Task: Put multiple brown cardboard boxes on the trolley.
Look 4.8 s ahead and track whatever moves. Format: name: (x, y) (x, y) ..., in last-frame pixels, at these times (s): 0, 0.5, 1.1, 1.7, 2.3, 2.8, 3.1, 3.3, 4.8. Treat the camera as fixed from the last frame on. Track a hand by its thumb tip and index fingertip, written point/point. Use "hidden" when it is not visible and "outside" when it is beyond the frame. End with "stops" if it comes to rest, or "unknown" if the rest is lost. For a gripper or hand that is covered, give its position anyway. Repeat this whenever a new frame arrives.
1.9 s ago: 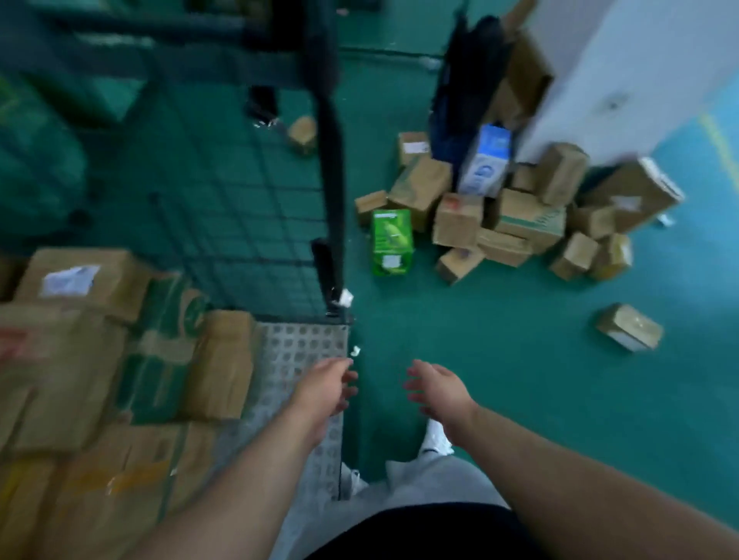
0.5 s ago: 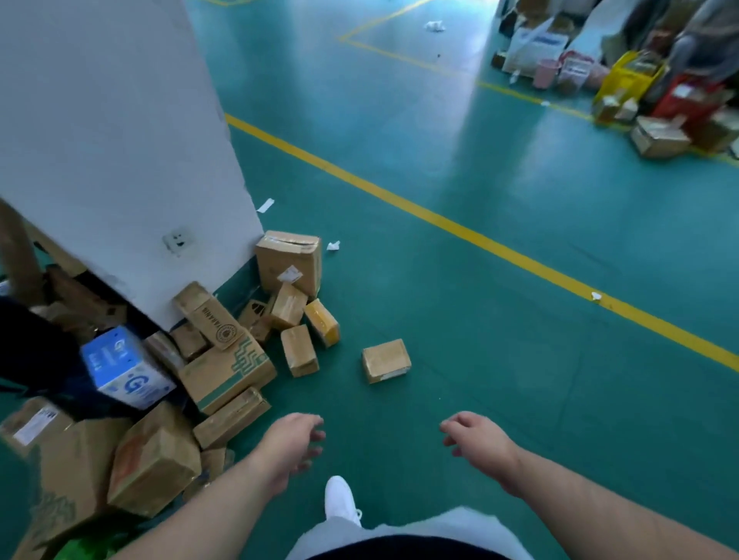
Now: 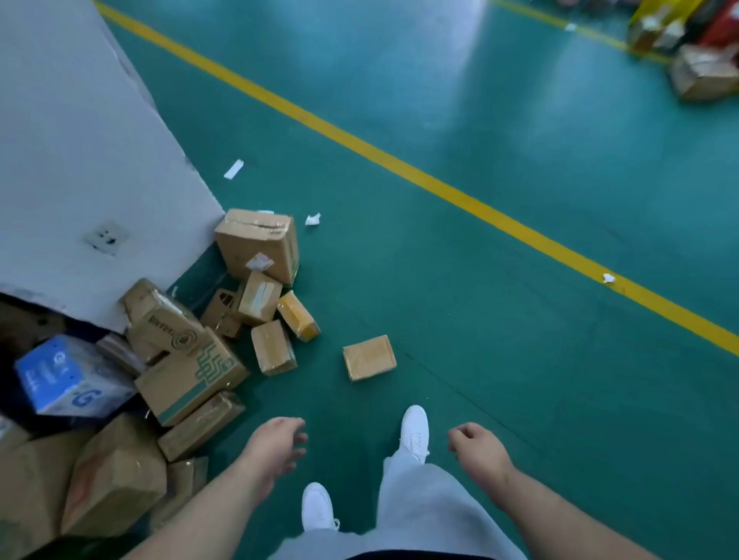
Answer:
small brown cardboard box with white label: (369, 358) (369, 358) (371, 358) (340, 390) outside outside hidden hidden hidden
left hand: (299, 423)/(305, 427) (346, 367)/(348, 372) (359, 382)/(352, 374) (312, 399)/(298, 396) outside unknown
right hand: (455, 438)/(451, 449) (403, 360)/(406, 360) (394, 373)/(395, 367) (371, 373)/(373, 374) outside outside unknown

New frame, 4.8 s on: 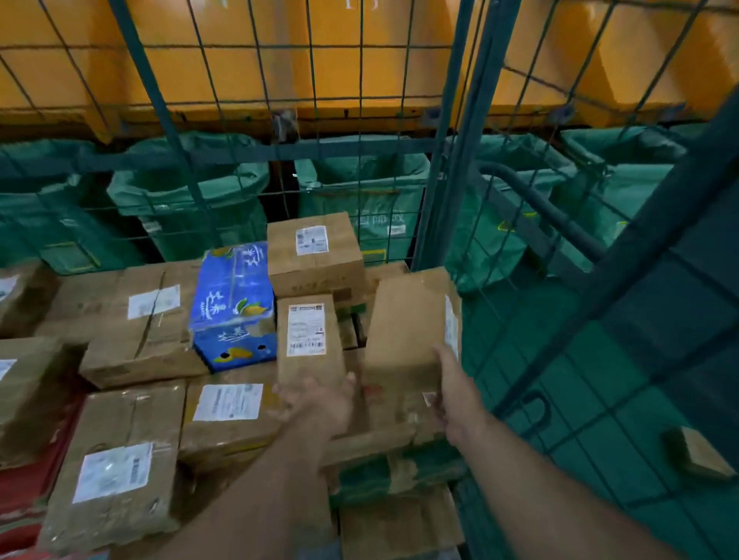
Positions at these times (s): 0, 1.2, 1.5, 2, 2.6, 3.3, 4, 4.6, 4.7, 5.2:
small brown cardboard box with white label: (412, 327) (422, 276) (422, 270) (403, 252) (391, 269) (391, 269) hidden hidden hidden hidden
left hand: (355, 371)/(300, 367) (365, 388)/(301, 368) (366, 388)/(301, 367) (361, 393)/(301, 367) (358, 394)/(298, 368) outside unknown
right hand: (434, 338)/(429, 365) (388, 304)/(383, 312) (372, 276)/(363, 304) (372, 254)/(366, 284) (396, 321)/(393, 321) outside unknown

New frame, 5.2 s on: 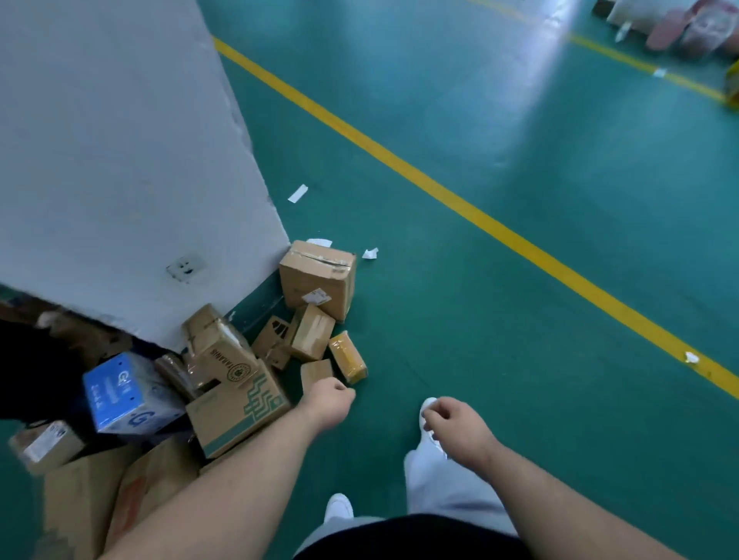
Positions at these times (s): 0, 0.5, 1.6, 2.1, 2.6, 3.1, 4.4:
large brown cardboard box with barcode and taped seam: (318, 278) (318, 278) (320, 270) (353, 264) (374, 221) (401, 355) hidden
left hand: (346, 393)/(347, 401) (343, 284)/(346, 292) (304, 258)/(283, 260) (330, 250)/(315, 260) (361, 226)/(351, 233) (440, 406)/(433, 421) unknown
right hand: (430, 416)/(428, 428) (432, 241)/(430, 249) (350, 264)/(358, 273) (374, 246)/(378, 238) (390, 187)/(372, 179) (390, 298)/(346, 293) unknown

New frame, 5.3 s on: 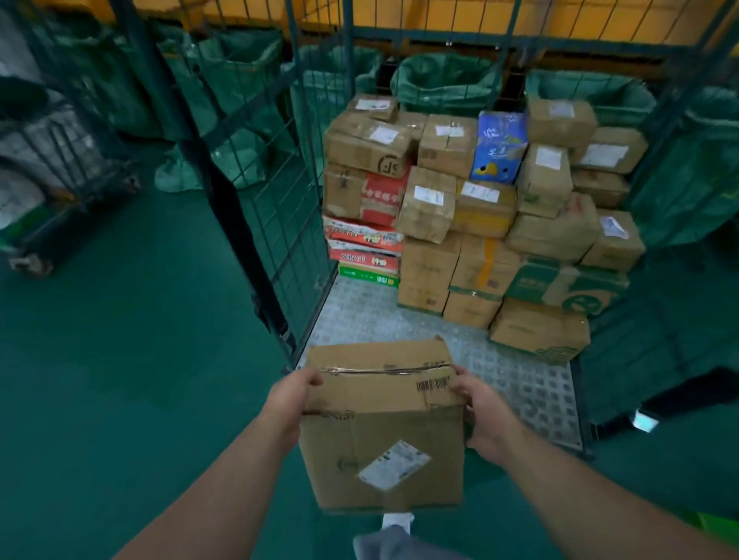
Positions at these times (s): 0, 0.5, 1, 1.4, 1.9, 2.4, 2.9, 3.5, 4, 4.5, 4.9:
large brown cardboard box with barcode and taped seam: (383, 424) (354, 287) (351, 273) (356, 273) (356, 270) (350, 273) (357, 272) stops
left hand: (326, 377)/(324, 382) (322, 263)/(311, 264) (329, 242)/(316, 252) (337, 246)/(326, 250) (333, 269)/(325, 264) (327, 269)/(332, 276) (366, 278)/(368, 287) (452, 299)/(448, 304) outside outside outside
right hand: (452, 385)/(438, 377) (399, 266)/(395, 263) (384, 253)/(382, 262) (386, 254)/(384, 261) (379, 280)/(382, 274) (372, 280)/(372, 281) (377, 279)/(376, 289) (467, 364)/(456, 371) outside outside unknown

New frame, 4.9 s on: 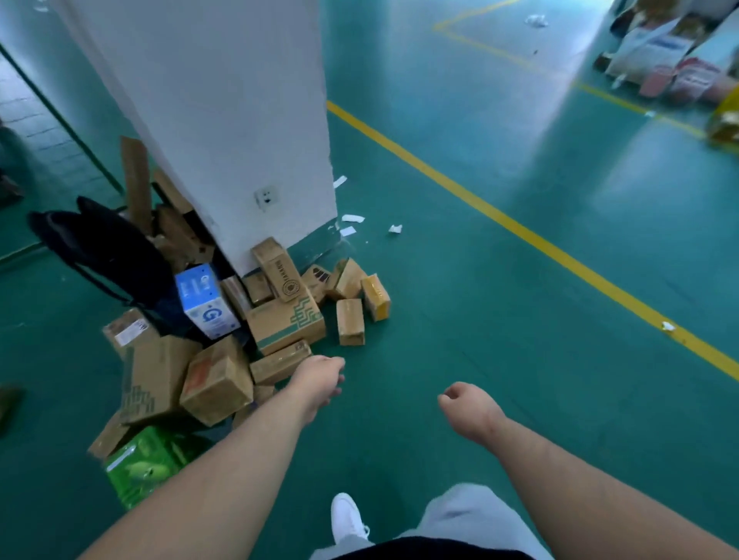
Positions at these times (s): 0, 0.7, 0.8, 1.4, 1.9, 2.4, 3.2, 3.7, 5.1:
flat brown cardboard box with yellow tape: (375, 297) (375, 297) (375, 297) (375, 297) (375, 297) (381, 294) (280, 225) outside hidden
left hand: (337, 359)/(341, 368) (348, 257)/(351, 266) (341, 256)/(344, 264) (353, 270)/(355, 279) (367, 299)/(376, 307) (380, 286)/(386, 294) (298, 230)/(289, 252) outside unknown
right hand: (444, 396)/(443, 401) (428, 266)/(429, 274) (412, 257)/(413, 265) (391, 275)/(394, 282) (369, 272)/(365, 268) (383, 268)/(393, 274) (313, 193)/(310, 214) (337, 551)/(347, 557) unknown

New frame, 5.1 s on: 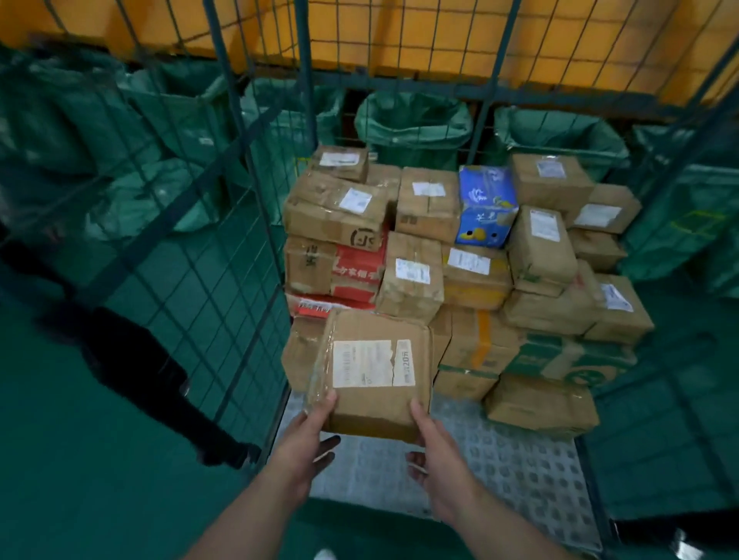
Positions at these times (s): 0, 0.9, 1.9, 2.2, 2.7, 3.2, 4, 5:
flat brown cardboard box with yellow tape: (372, 375) (418, 158) (389, 141) (389, 149) (391, 147) hidden hidden hidden
left hand: (334, 394)/(325, 402) (380, 185)/(357, 195) (363, 222)/(334, 203) (363, 221)/(335, 203) (410, 249)/(404, 249) outside outside unknown
right hand: (414, 403)/(408, 416) (436, 197)/(428, 213) (409, 161)/(406, 176) (413, 162)/(415, 189) (435, 307)/(430, 311) outside unknown

